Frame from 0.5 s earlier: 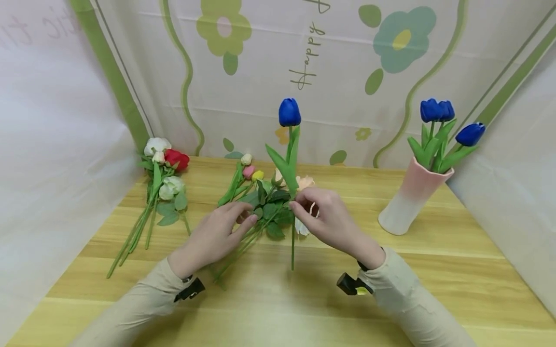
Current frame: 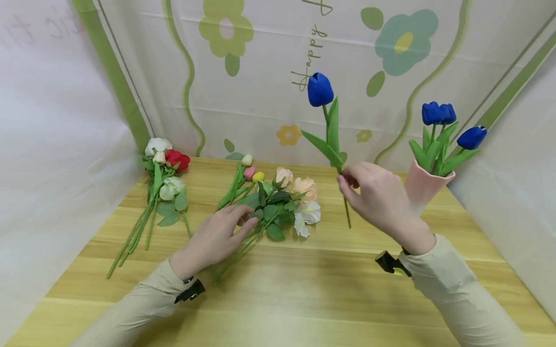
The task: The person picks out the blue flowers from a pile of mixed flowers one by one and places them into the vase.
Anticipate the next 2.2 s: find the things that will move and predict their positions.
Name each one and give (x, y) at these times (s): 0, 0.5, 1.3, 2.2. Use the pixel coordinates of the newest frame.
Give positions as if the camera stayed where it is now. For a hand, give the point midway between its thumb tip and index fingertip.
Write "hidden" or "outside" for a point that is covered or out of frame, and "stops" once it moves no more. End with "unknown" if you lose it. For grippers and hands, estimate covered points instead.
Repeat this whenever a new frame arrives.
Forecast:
blue tulip with green leaves: (335, 157) (357, 139) (369, 130) (414, 126)
left hand: (255, 219) (256, 222) (258, 226) (260, 231)
right hand: (343, 180) (377, 152) (390, 138) (422, 137)

